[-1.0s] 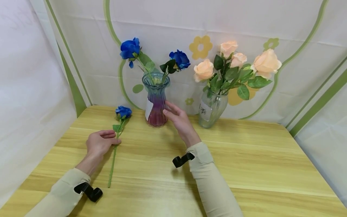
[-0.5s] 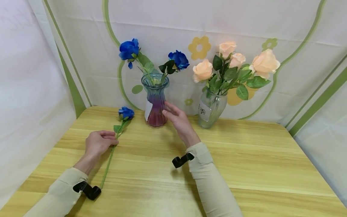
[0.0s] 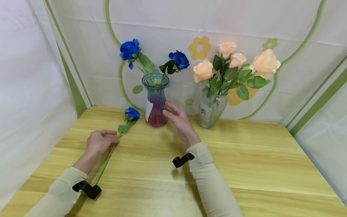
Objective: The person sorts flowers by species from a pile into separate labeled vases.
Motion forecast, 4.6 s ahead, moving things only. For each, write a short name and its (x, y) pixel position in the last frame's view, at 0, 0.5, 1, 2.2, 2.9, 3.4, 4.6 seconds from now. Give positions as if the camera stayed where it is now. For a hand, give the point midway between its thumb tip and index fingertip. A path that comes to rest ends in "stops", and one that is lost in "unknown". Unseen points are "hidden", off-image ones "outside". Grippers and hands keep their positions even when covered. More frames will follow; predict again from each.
blue rose with long stem: (120, 135) (125, 129) (118, 111) (106, 82) (97, 68) (107, 65) (119, 61)
left hand: (117, 138) (122, 131) (120, 116) (112, 81) (104, 67) (116, 65) (129, 64)

